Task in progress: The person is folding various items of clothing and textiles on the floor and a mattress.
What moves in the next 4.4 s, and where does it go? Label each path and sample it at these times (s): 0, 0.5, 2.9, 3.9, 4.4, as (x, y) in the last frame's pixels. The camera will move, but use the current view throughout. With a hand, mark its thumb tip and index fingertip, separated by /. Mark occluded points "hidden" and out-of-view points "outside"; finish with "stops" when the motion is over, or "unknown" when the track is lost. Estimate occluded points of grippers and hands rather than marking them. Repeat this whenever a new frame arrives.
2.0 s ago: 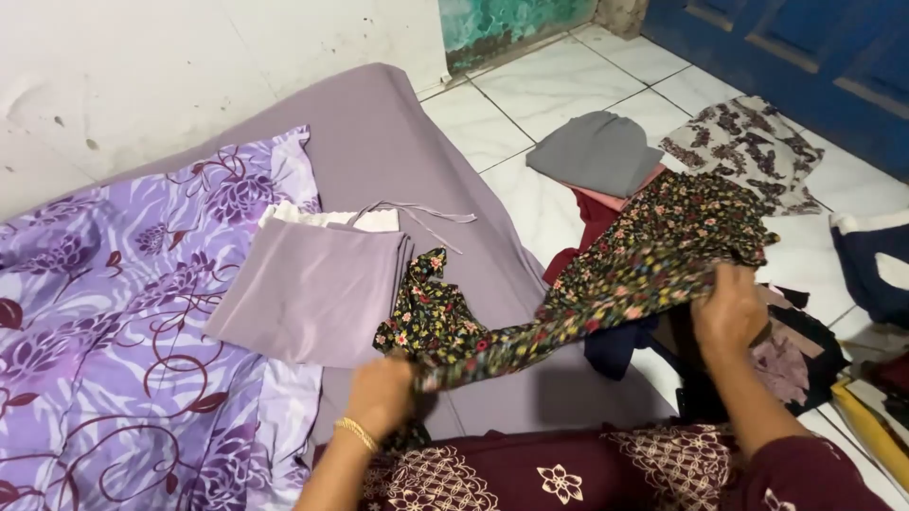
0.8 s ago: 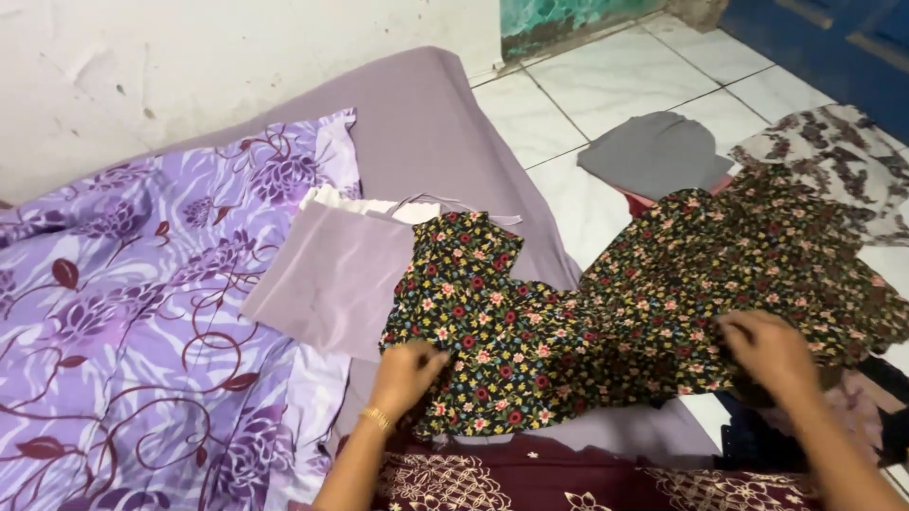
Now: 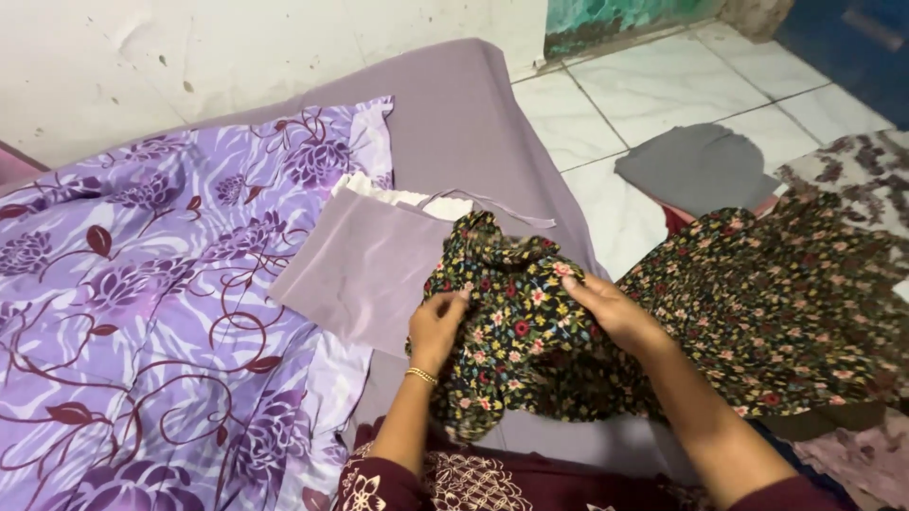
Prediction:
black floral dress: (625, 334) (684, 323) (690, 169) (625, 287) (630, 315)
left hand: (467, 293)/(463, 299) (540, 303)/(535, 318) (361, 241)/(363, 211) (437, 364)/(435, 370) (423, 442)/(409, 444)
right hand: (560, 278)/(545, 274) (597, 379)/(589, 341) outside (901, 391)/(892, 364) outside

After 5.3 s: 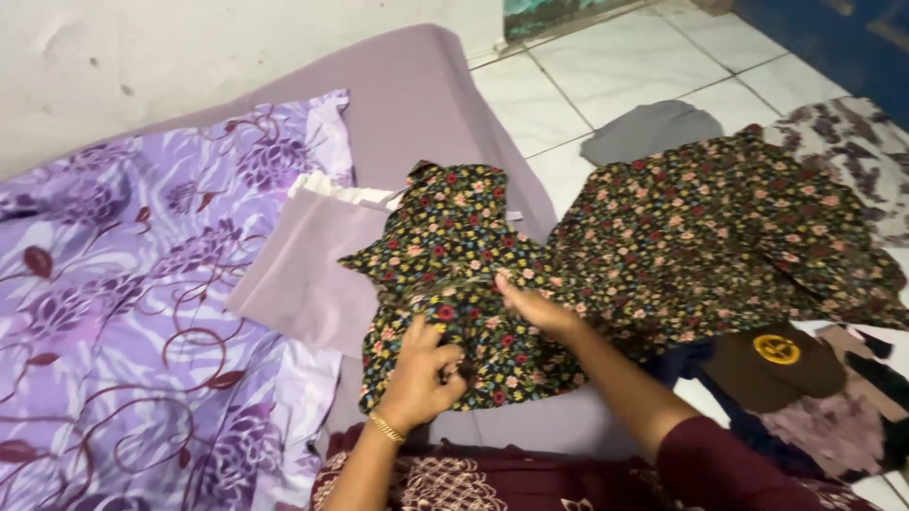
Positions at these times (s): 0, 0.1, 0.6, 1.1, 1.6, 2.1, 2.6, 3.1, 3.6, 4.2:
black floral dress: (589, 277) (583, 279) (555, 273) (546, 283) (569, 282) (581, 270) stops
left hand: (458, 373)/(448, 377) (457, 372)/(447, 375) (417, 387)/(408, 395) (400, 377)/(391, 371) (392, 380)/(373, 394) (391, 381)/(369, 392) (390, 383)/(371, 394) (389, 398)/(384, 399) (392, 402)/(384, 398) (398, 411)/(395, 395)
right hand: (501, 278)/(497, 295) (481, 285)/(478, 284) (488, 237)/(491, 219) (472, 168)/(463, 148) (692, 288)/(642, 290) (605, 261)/(610, 259) (668, 278)/(687, 256) (655, 290)/(660, 289) (689, 250)/(684, 235) (679, 325)/(656, 296)

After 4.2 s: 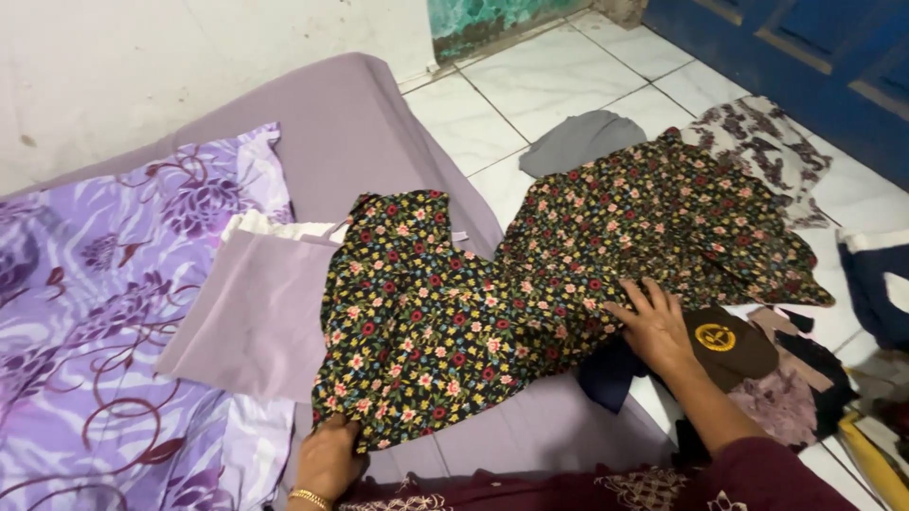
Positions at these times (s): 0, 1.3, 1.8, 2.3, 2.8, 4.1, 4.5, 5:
black floral dress: (533, 291) (551, 324) (561, 321) (571, 318) (565, 331) (494, 411) (508, 387) (522, 370)
left hand: (361, 457)/(357, 440) (453, 316)/(458, 292) (420, 305)/(432, 297) (388, 337)/(392, 341) (438, 386)/(442, 389) (349, 324)/(338, 305) (357, 355)/(327, 395) (309, 373)/(291, 373)
right hand: (630, 329)/(605, 303) (546, 280)/(528, 269) (699, 238)/(707, 233) (753, 226)/(757, 206) (524, 330)/(519, 319) (360, 361)/(395, 389) outside outside

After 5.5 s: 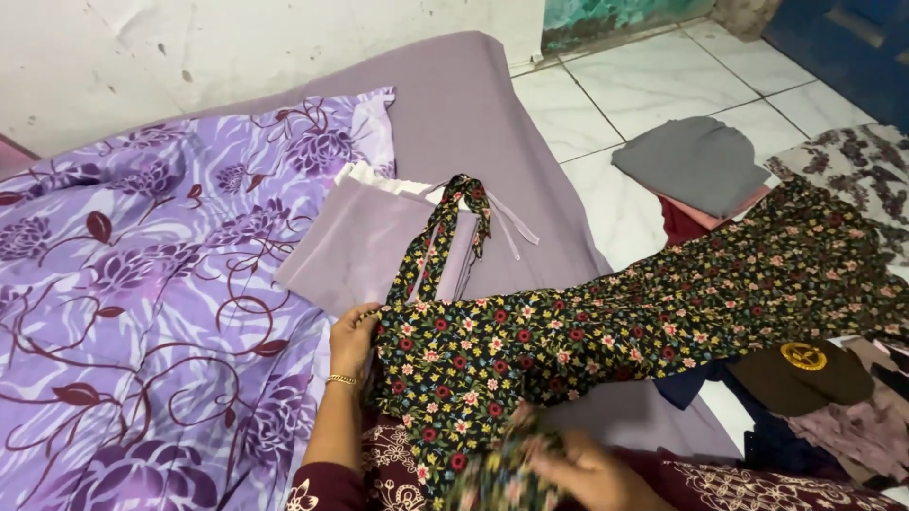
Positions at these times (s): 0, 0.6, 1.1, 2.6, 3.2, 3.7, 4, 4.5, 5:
black floral dress: (625, 326) (621, 323) (621, 321) (635, 316) (662, 258) (753, 144) outside (605, 297) (561, 308)
left hand: (375, 316)/(379, 305) (382, 313)/(378, 317) (386, 313)/(382, 317) (509, 325)/(535, 314) (584, 190)/(632, 156) (789, 23)/(839, 16) outside (412, 260)/(436, 237) (342, 331)/(364, 308)
right hand: (539, 455)/(529, 448) (644, 309)/(687, 324) (692, 336)/(729, 313) (549, 379)/(554, 331) (644, 311)/(665, 271) (800, 255)/(801, 235) outside (607, 360)/(612, 313) (480, 409)/(497, 331)

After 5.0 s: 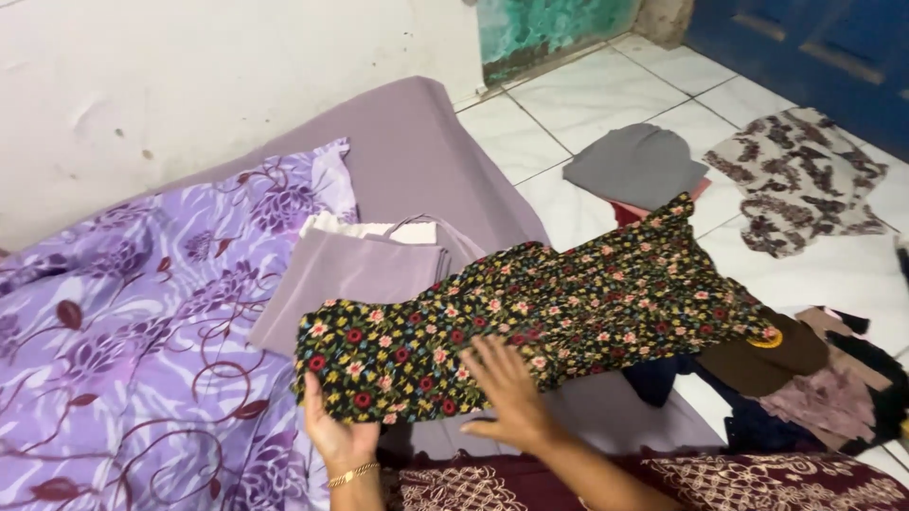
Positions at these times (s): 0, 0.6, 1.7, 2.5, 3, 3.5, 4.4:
black floral dress: (518, 319) (523, 321) (509, 324) (579, 303) (516, 324) (538, 315) (595, 304)
left hand: (309, 374)/(331, 348) (315, 365)/(340, 333) (316, 368)/(340, 342) (533, 358)/(510, 346) (362, 351)/(370, 334) (423, 317)/(425, 306) (512, 347)/(503, 340)
right hand: (459, 429)/(463, 350) (449, 424)/(450, 345) (426, 436)/(441, 353) (559, 335)/(579, 289) (426, 440)/(444, 352) (473, 399)/(458, 351) (540, 357)/(526, 351)

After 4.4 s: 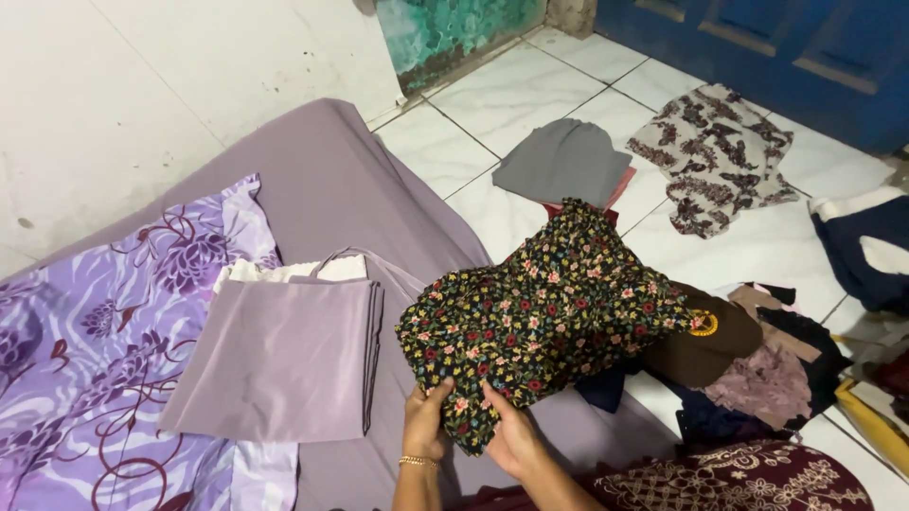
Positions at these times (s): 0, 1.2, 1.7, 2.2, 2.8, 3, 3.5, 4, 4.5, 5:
black floral dress: (533, 319) (511, 345) (523, 358) (526, 354) (528, 354) (535, 351) (529, 355) (522, 359) stops
left hand: (454, 380)/(446, 372) (410, 407)/(381, 408) (456, 325)/(440, 291) (444, 306)/(448, 291) (427, 381)/(425, 377) (451, 380)/(447, 385) (400, 430)/(404, 433) (338, 459)/(371, 428) (482, 327)/(472, 272) (416, 410)/(398, 420)
right hand: (484, 387)/(472, 379) (639, 291)/(643, 274) (582, 273)/(591, 270) (580, 264)/(585, 250) (512, 328)/(513, 285) (468, 379)/(454, 324) (520, 360)/(496, 334) (405, 426)/(383, 409) (462, 380)/(453, 387) (470, 392)/(454, 389)

